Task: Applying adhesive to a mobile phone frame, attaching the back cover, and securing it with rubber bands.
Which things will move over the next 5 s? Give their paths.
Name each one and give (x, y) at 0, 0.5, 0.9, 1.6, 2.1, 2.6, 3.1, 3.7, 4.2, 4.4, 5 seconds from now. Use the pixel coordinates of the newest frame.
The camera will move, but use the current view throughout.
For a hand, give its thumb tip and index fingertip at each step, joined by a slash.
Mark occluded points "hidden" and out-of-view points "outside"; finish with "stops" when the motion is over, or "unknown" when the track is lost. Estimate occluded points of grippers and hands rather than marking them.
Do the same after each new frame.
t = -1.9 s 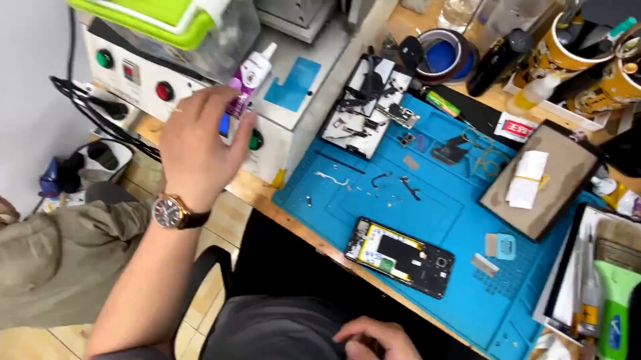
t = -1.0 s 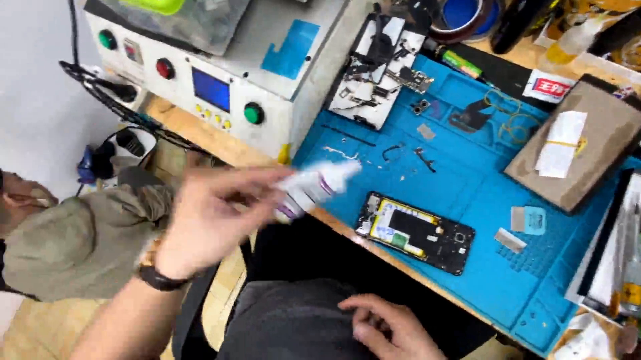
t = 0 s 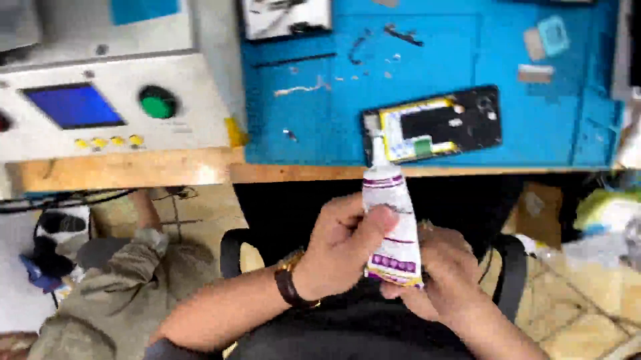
white and purple glue tube: (391, 225) (441, 258) (464, 224) (409, 211) (351, 247) (329, 271) (359, 259) (372, 265) (453, 244) (430, 220) (391, 136)
small white glue cap: (379, 152) (382, 232) (410, 210) hidden hidden hidden hidden hidden (200, 195) (202, 180) (199, 137)
left hand: (388, 213)/(393, 239) (448, 275)/(420, 258) (460, 241)/(419, 234) (374, 224)/(358, 222) (317, 224)/(328, 231) (305, 239)/(281, 259) (312, 232)/(294, 243) (344, 262)/(311, 255) (214, 212)/(231, 208) (209, 195)/(229, 195) (197, 165)/(225, 168)
right hand: (390, 291)/(398, 257) (478, 285)/(433, 260) (476, 228)/(458, 244) (398, 230)/(420, 245) (354, 255)/(383, 246) (346, 261)/(370, 254) (365, 273)/(390, 261) (371, 281)/(398, 266) (428, 257)/(452, 233) (406, 234)/(426, 213) (378, 136)/(411, 152)

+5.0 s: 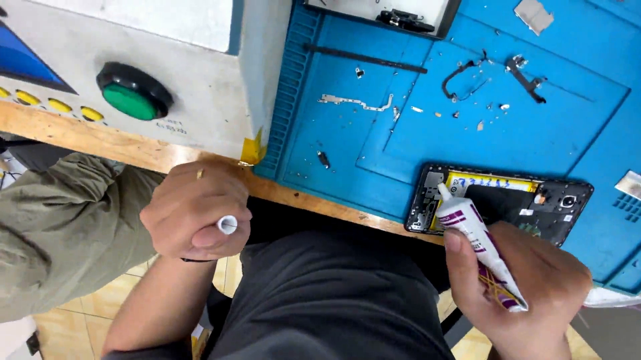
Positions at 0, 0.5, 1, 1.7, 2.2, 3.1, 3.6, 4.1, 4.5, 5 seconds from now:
white and purple glue tube: (477, 248) (467, 233) (469, 228) (464, 238) (462, 243) (454, 258) (452, 270) (450, 283) (448, 294) (449, 300)
small white glue cap: (227, 225) (232, 221) (233, 221) (237, 221) (238, 222) (241, 222) (243, 222) stops
left hand: (208, 234)/(240, 211) (214, 227)/(245, 206) (216, 226)/(243, 207) (220, 228)/(248, 207) (221, 229)/(248, 209) (226, 233)/(251, 210) (227, 236)/(250, 214) (225, 237)/(253, 216) (225, 237)/(252, 217) (230, 241)/(251, 218)
right hand: (454, 230)/(488, 271) (445, 218)/(478, 256) (448, 213)/(479, 255) (440, 222)/(475, 264) (437, 229)/(472, 270) (432, 244)/(465, 280) (430, 256)/(463, 292) (431, 268)/(462, 302) (428, 281)/(460, 317) (426, 288)/(458, 318)

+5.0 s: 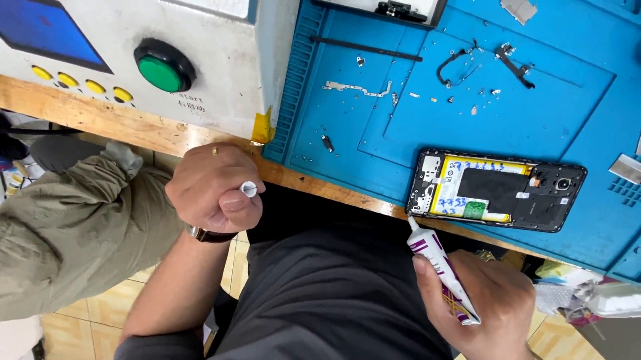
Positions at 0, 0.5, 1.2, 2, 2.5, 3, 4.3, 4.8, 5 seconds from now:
white and purple glue tube: (442, 271) (443, 267) (446, 272) (455, 272) (461, 273) (466, 276) (491, 279) (503, 281) (509, 282)
left hand: (234, 195)/(254, 188) (234, 194)/(257, 185) (236, 192)/(257, 185) (236, 192)/(257, 181) (241, 192)/(260, 179) (240, 193)/(258, 180) (236, 191)/(262, 180) (242, 189)/(264, 180) (245, 187)/(266, 180)
right hand: (420, 260)/(451, 288) (422, 255)/(452, 286) (425, 260)/(458, 292) (434, 259)/(466, 293) (439, 259)/(473, 295) (444, 262)/(475, 293) (471, 265)/(497, 300) (484, 266)/(503, 296) (490, 266)/(508, 300)

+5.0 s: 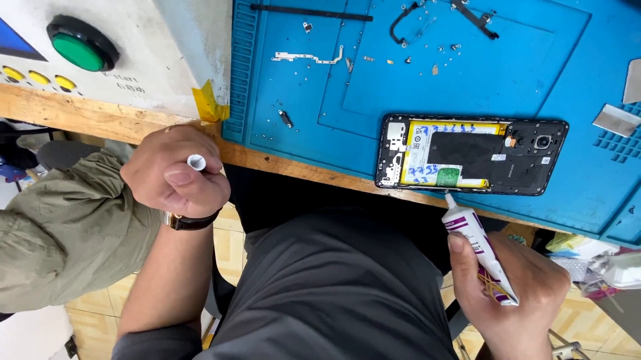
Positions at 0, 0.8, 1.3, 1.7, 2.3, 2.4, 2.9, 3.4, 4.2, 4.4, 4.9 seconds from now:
white and purple glue tube: (479, 252) (493, 255) (541, 259) (533, 256) (532, 256) (534, 256) (546, 258) (554, 261) (603, 274) (613, 275) outside
right hand: (458, 237)/(479, 270) (471, 241)/(487, 268) (513, 238)/(526, 272) (511, 239)/(526, 279) (509, 240)/(518, 264) (509, 240)/(521, 268) (525, 240)/(530, 270) (533, 241)/(541, 280) (586, 274)/(554, 300) (599, 281)/(569, 291) outside

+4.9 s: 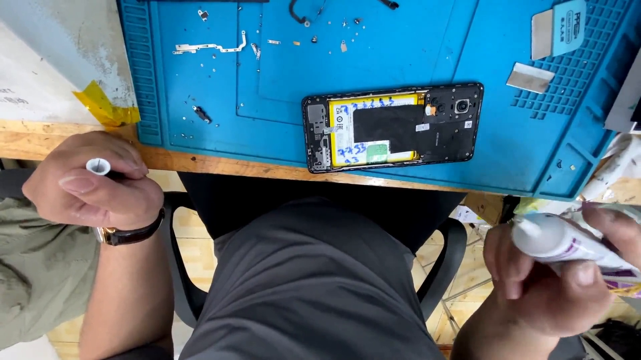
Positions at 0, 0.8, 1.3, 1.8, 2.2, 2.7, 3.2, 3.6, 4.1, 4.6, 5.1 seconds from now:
white and purple glue tube: (571, 247) (584, 247) (551, 219) (524, 213) (522, 217) (519, 208) (515, 209) (514, 208) (517, 208) (522, 211) (527, 207)
right hand: (574, 270)/(589, 223) (614, 281)/(584, 239) (637, 331)/(574, 190) (512, 226)/(514, 175) (503, 220)/(527, 202) (504, 209)/(523, 200) (501, 209)/(520, 202) (501, 209)/(520, 202) (503, 209)/(525, 200) (503, 210)/(531, 202) (509, 201)/(521, 198)

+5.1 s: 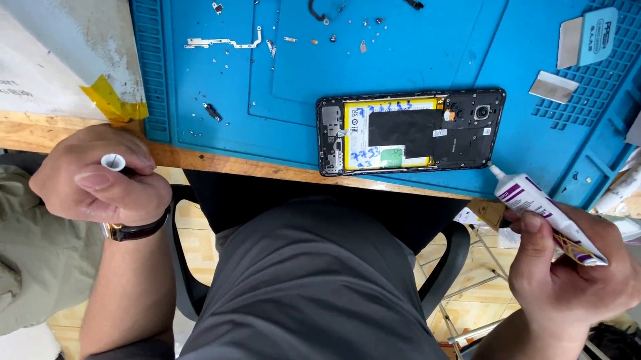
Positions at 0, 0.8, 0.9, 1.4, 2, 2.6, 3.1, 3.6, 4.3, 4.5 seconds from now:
white and purple glue tube: (548, 216) (557, 200) (557, 198) (561, 189) (567, 174) (578, 152) (578, 140) (575, 149) (579, 134) (574, 130)
right hand: (530, 210)/(541, 206) (539, 192)/(535, 195) (535, 193)/(545, 189) (547, 182)/(546, 177) (546, 176)/(559, 165) (556, 151)/(575, 139) (547, 142)/(571, 130) (548, 149)/(562, 144) (554, 134)/(577, 126) (548, 131)/(571, 123)

